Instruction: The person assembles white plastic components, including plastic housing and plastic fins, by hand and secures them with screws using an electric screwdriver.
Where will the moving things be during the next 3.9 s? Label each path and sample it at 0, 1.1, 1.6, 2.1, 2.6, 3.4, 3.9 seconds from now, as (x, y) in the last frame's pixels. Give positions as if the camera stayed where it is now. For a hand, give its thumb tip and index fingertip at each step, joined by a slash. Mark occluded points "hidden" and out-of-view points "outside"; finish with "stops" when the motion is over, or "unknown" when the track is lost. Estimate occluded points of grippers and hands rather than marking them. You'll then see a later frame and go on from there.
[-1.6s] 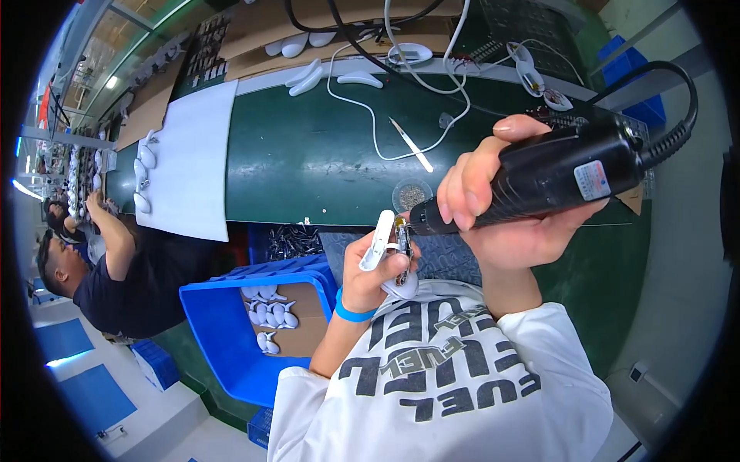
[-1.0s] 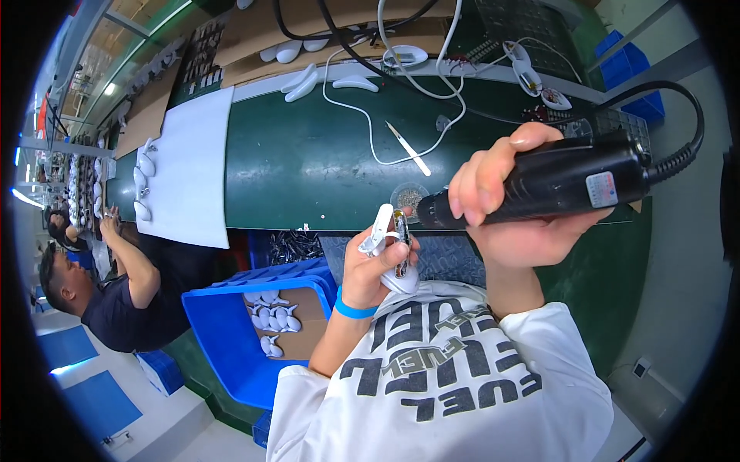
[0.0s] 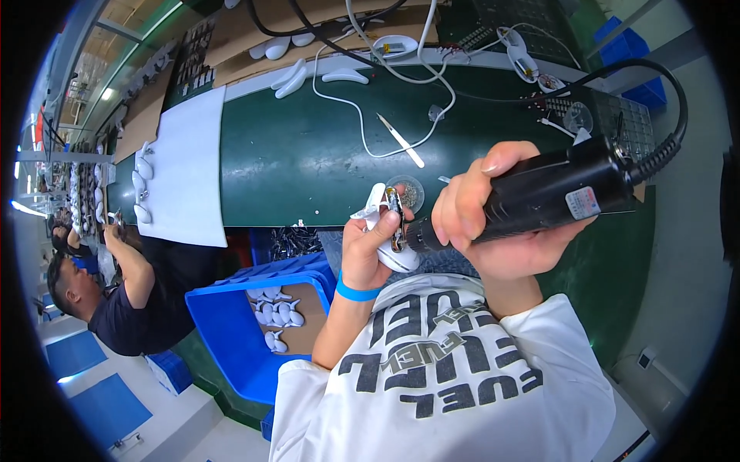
black electric screwdriver: (538, 196) (544, 199) (544, 200) (556, 177) (540, 185) (494, 148) (538, 141)
left hand: (393, 212)/(399, 188) (401, 215)/(405, 190) (400, 218)/(406, 192) (395, 214)/(401, 191) (395, 213)/(404, 191) (396, 233)/(401, 199) (383, 224)/(391, 192)
right hand: (614, 205)/(495, 158) (618, 210)/(491, 178) (626, 214)/(495, 188) (625, 189)/(513, 136) (616, 196)/(497, 149) (566, 169)/(447, 117) (600, 162)/(494, 99)

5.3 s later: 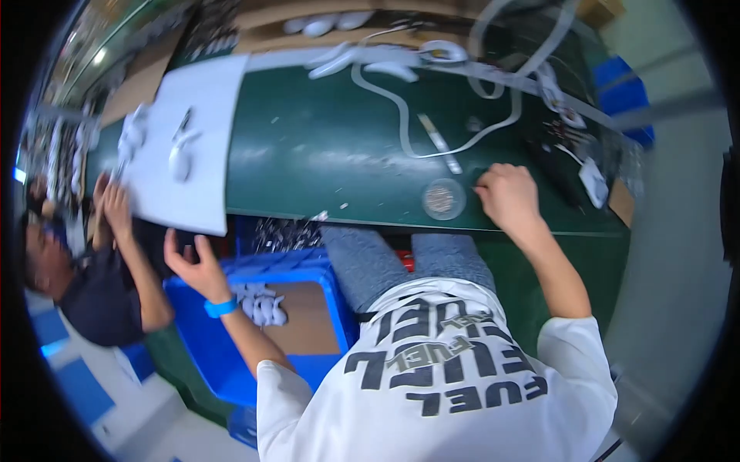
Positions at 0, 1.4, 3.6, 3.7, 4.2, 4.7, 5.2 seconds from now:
white finned plastic device: hidden (283, 314) (357, 244) (365, 239) (392, 248) (398, 247) (395, 256)
small shiny metal pry pick: hidden (462, 225) (504, 191) (505, 201) (458, 242) (453, 236) (439, 249)
left hand: (197, 235)/(171, 230) (291, 315)/(282, 305) (370, 249)/(363, 238) (378, 247)/(369, 235) (405, 258)/(388, 248) (404, 255)/(394, 245) (396, 269)/(390, 257)
right hand: (483, 191)/(486, 188) (368, 283)/(357, 278) (494, 222)/(506, 191) (494, 235)/(502, 206) (463, 249)/(463, 242) (460, 243)/(461, 238) (444, 257)/(446, 254)

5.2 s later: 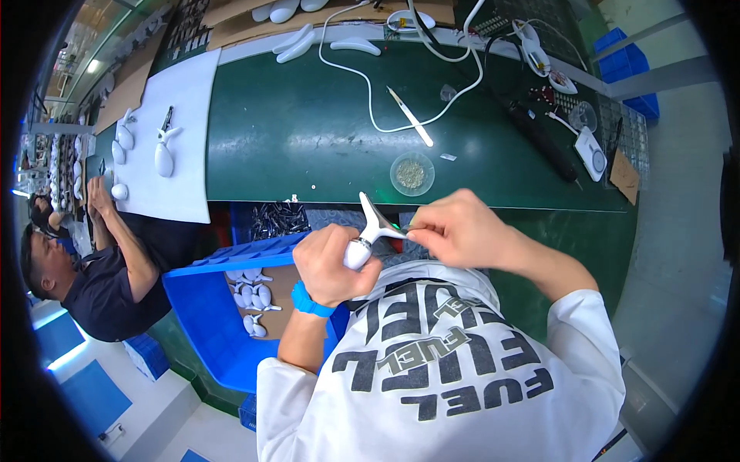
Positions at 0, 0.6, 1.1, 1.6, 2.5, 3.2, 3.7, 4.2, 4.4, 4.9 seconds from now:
black electric screwdriver: (541, 141) (541, 141) (541, 141) (541, 141) (533, 130) (589, 149) (575, 148) (579, 138) (541, 126) (584, 181)
white finned plastic device: (363, 240) (331, 237) (333, 227) (372, 222) (399, 223) (406, 233) (404, 232) (401, 225) (402, 221) (401, 214)
small shiny metal pry pick: (407, 231) (463, 184) (496, 155) (502, 157) stops
left hand: (366, 253)/(357, 241) (345, 249)/(330, 237) (351, 242)/(336, 225) (396, 228)/(387, 209) (416, 228)/(391, 225) (425, 241)/(412, 190) (426, 241)/(413, 188) (423, 231)/(407, 184) (422, 225)/(412, 177) (415, 201)/(413, 172)
right hand: (413, 239)/(417, 235) (384, 245)/(378, 227) (498, 159)/(500, 155) (535, 146)/(549, 126) (526, 147)/(544, 118) (640, 175)/(528, 86) (638, 176)/(514, 96) (633, 171)/(529, 89) (596, 151)/(499, 87) (635, 204)/(529, 139)

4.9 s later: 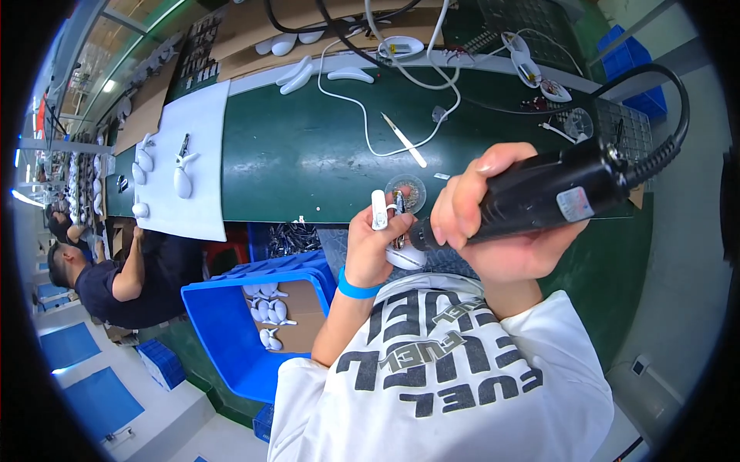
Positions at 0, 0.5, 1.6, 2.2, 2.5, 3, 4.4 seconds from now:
black electric screwdriver: (532, 194) (529, 191) (520, 157) (538, 161) (568, 177) (541, 148) (547, 159)
white finned plastic device: (398, 231) (400, 233) (397, 238) (369, 238) (217, 234) (168, 170) (165, 183)
left hand: (409, 218)/(408, 191) (410, 219)/(410, 190) (412, 243)/(406, 194) (380, 244)/(377, 193) (218, 229)/(211, 203) (176, 165)/(171, 167) (281, 314)/(292, 308)
right hand: (610, 210)/(486, 157) (608, 211)/(479, 159) (574, 176)/(477, 120) (602, 188)/(518, 117) (597, 172)/(561, 145) (531, 155)/(546, 133) (543, 208)/(543, 202)

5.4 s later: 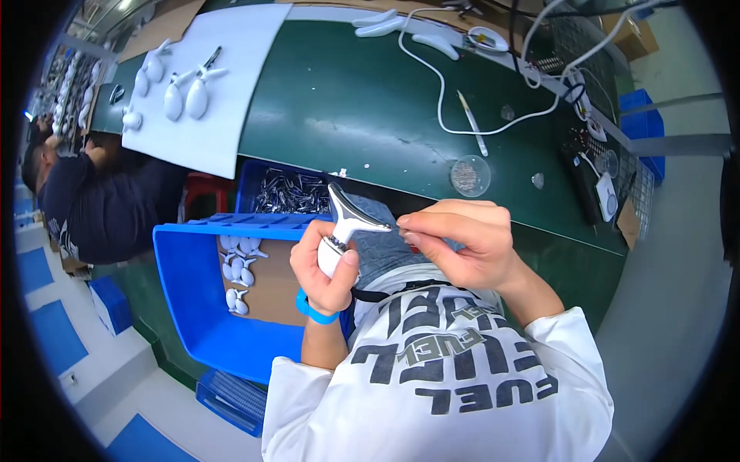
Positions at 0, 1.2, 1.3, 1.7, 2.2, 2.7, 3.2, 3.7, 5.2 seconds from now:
white finned plastic device: (339, 239) (344, 218) (343, 216) (406, 223) (445, 202) (400, 188) (397, 174) (394, 170) (353, 112)
clear cup of screws: (469, 176) (469, 176) (483, 192) (484, 201) (482, 189) (479, 176) stops
left hand: (352, 250)/(344, 239) (363, 228)/(350, 218) (360, 224)/(348, 216) (417, 232)/(417, 218) (448, 211)/(445, 202) (403, 186)/(412, 165) (402, 176)/(407, 164) (403, 170)/(402, 162) (366, 117)/(348, 102)
right hand: (414, 234)/(404, 221) (485, 187)/(487, 181) (504, 180)/(504, 177) (514, 189)/(519, 186) (467, 187)/(471, 174) (503, 163)/(509, 157) (531, 169)/(536, 160) (564, 207)/(566, 201) (559, 199)/(561, 197)

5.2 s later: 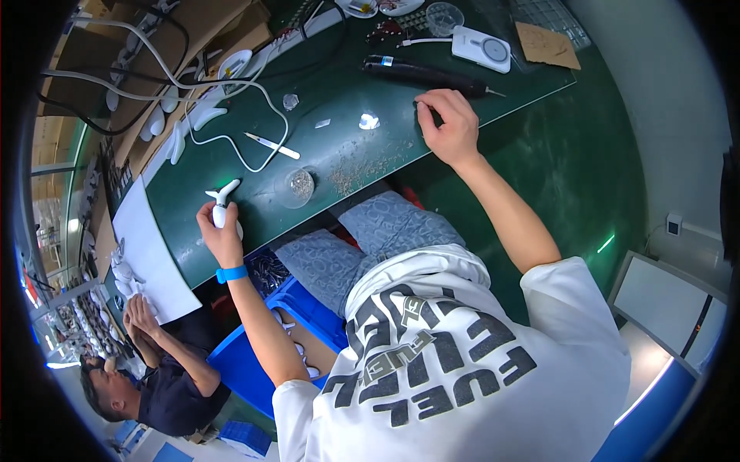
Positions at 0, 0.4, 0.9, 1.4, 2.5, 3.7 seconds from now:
right hand: (423, 106)/(422, 102) (419, 105)/(417, 100) (426, 107)/(425, 101) (424, 106)/(423, 100) (421, 111)/(420, 106) (313, 99)/(314, 95)

